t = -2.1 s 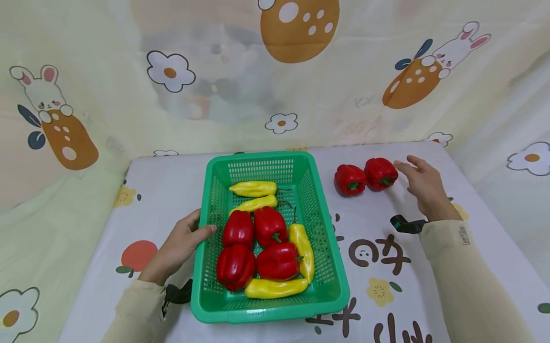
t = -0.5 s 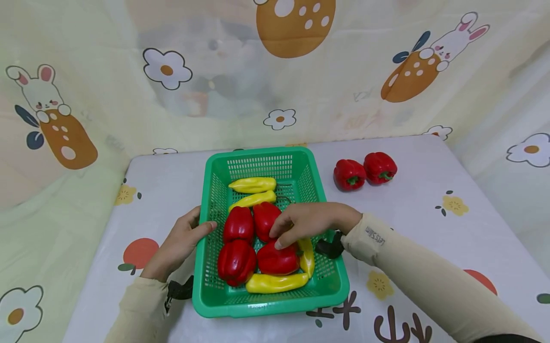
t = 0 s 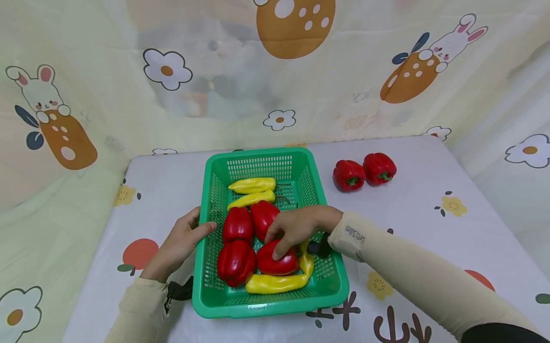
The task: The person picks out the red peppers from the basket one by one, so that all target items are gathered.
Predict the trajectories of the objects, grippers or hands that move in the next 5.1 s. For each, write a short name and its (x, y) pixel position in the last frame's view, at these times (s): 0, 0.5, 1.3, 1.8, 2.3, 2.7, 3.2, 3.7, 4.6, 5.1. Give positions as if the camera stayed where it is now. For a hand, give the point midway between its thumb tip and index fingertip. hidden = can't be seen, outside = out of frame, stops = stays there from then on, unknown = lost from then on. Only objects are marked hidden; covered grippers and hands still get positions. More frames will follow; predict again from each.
red bell pepper: (278, 258) (279, 259) (294, 232) (318, 219) (340, 205) (355, 200) (365, 202) stops
right hand: (280, 250) (282, 252) (302, 221) (328, 210) (353, 196) (368, 191) (377, 194) stops

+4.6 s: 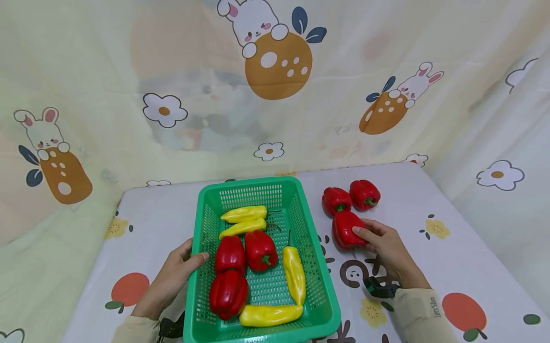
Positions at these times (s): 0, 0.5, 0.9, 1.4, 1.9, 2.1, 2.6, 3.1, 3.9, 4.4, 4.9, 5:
right hand: (361, 221) (361, 221) (360, 221) (360, 220) (359, 221) (359, 221) (359, 221) (359, 221) (368, 210) (332, 196) (271, 218) (268, 222)

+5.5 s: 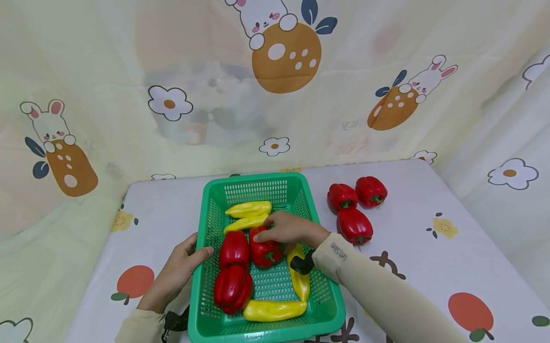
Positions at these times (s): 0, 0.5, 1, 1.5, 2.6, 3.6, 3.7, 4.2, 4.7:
red bell pepper: (266, 247) (266, 247) (267, 246) (269, 241) (298, 229) (349, 213) (352, 212) (369, 207) (379, 206)
right hand: (269, 231) (267, 238) (270, 233) (274, 227) (310, 218) (362, 201) (366, 200) (381, 197) (390, 196)

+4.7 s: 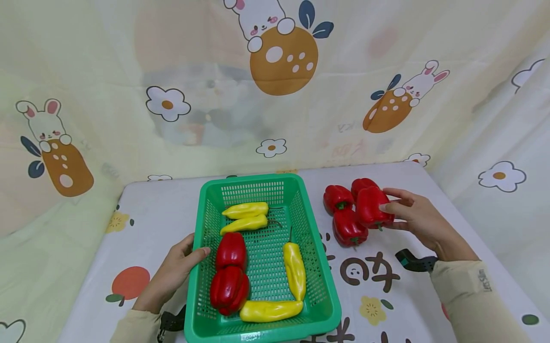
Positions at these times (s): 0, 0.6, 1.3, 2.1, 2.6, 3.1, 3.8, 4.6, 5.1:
red bell pepper: (374, 207) (381, 210) (381, 216) stops
right hand: (385, 197) (391, 199) (391, 205) (389, 208) (389, 207) (387, 206) (389, 206) (393, 196) (343, 184)

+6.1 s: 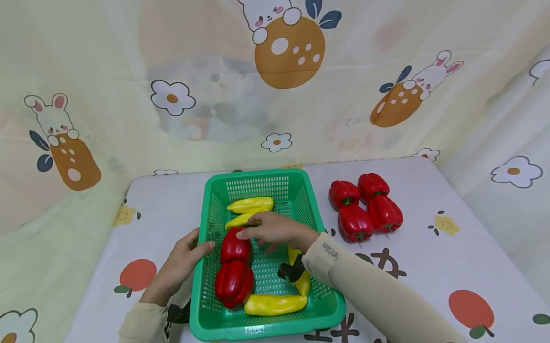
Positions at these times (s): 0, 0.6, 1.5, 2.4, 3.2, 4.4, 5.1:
red bell pepper: (236, 246) (236, 245) (238, 233) (262, 216) (294, 210) (342, 219) (360, 226)
right hand: (254, 228) (247, 236) (247, 223) (274, 206) (308, 201) (356, 208) (375, 218)

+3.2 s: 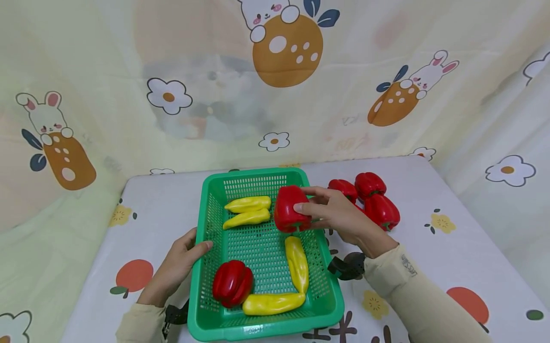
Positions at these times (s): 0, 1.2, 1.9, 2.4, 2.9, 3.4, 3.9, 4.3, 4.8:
red bell pepper: (292, 209) (340, 218) (358, 225) (365, 236) (371, 249) (370, 257) stops
right hand: (306, 200) (354, 207) (372, 216) (379, 227) (383, 238) (383, 247) (382, 251) stops

